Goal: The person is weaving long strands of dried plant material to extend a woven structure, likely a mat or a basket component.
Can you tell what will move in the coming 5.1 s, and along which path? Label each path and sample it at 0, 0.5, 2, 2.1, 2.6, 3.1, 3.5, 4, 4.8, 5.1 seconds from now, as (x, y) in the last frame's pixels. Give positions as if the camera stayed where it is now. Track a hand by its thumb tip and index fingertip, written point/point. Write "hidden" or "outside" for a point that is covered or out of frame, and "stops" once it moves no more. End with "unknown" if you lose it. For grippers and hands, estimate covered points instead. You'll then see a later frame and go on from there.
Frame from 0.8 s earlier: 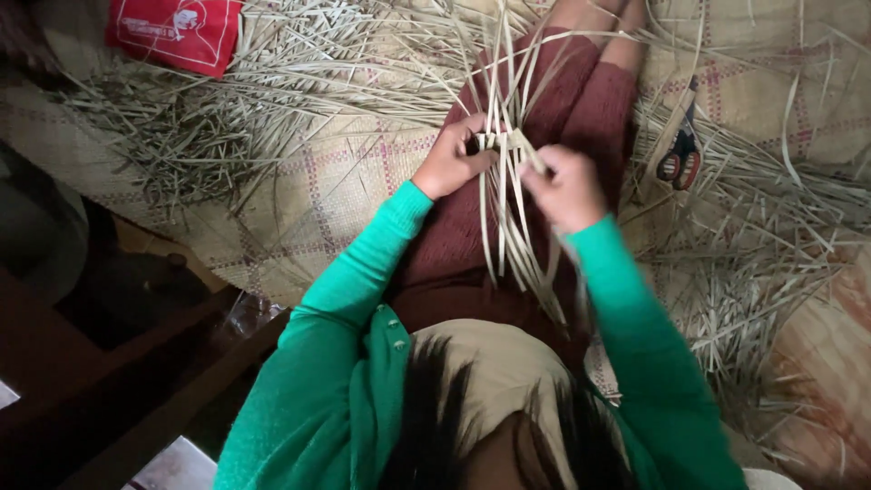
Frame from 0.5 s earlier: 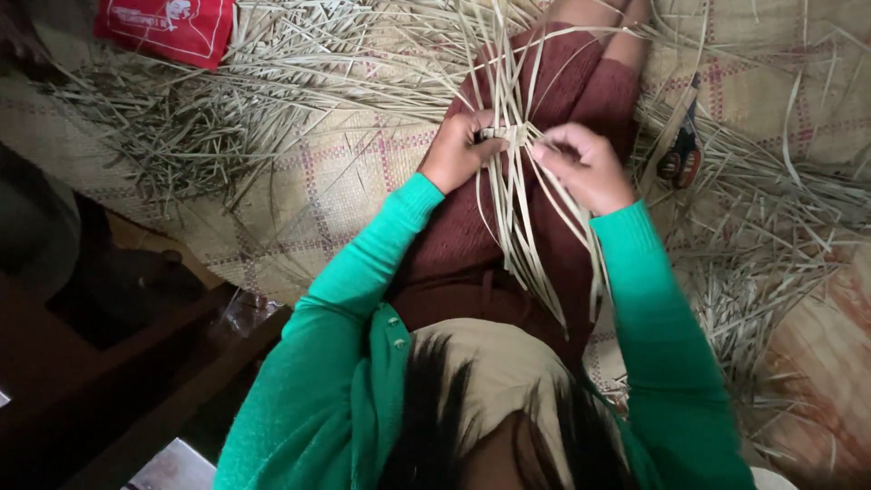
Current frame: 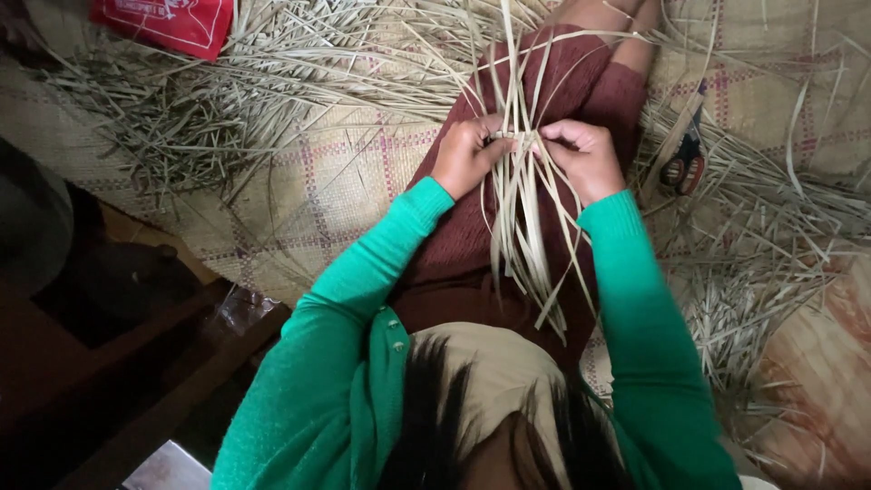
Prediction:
left hand: (521, 147)/(517, 131) (522, 156)/(520, 140) (521, 148)/(522, 130) (522, 149)/(522, 133) (521, 158)/(518, 126) (487, 123)/(505, 115) (517, 148)/(512, 136) (520, 154)/(516, 140) (525, 134)/(513, 134) (524, 145)/(502, 143)
right hand: (539, 143)/(539, 134) (542, 141)/(541, 139) (545, 141)/(549, 142) (546, 147)/(548, 143) (549, 138)/(550, 135) (551, 141)/(544, 120) (524, 145)/(548, 115) (534, 132)/(537, 125) (528, 140)/(532, 133) (590, 121)/(586, 105)

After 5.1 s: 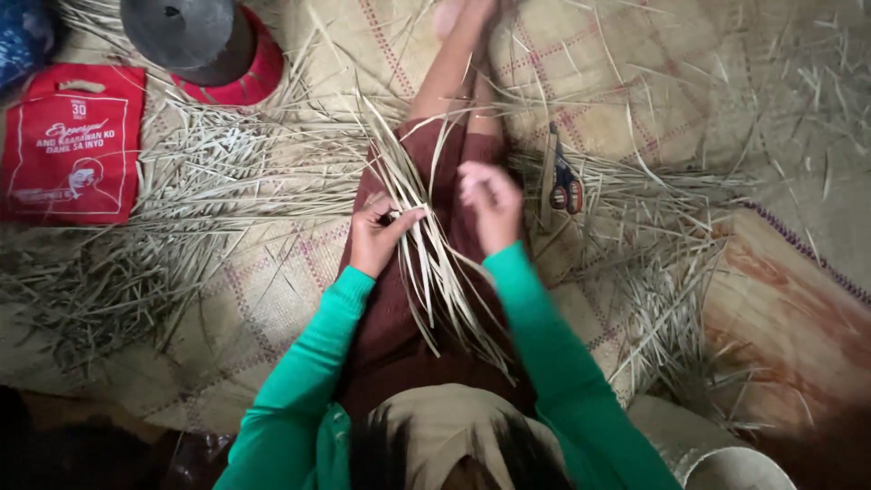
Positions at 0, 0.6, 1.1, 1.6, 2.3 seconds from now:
partly woven bundle of dried strands: (411, 216) (414, 212) (422, 218) (420, 215) (433, 206)
single long dried plant strand: (504, 108) (504, 108) (504, 108) (544, 101) (594, 55)
left hand: (423, 216)/(405, 219) (425, 210)/(394, 188) (460, 240)/(455, 222) (453, 243)/(456, 226) (461, 181)/(464, 139)
right hand: (472, 181)/(463, 171) (478, 127)/(484, 113) (464, 158)/(463, 154) (558, 107)/(559, 100) (597, 74)/(598, 67)

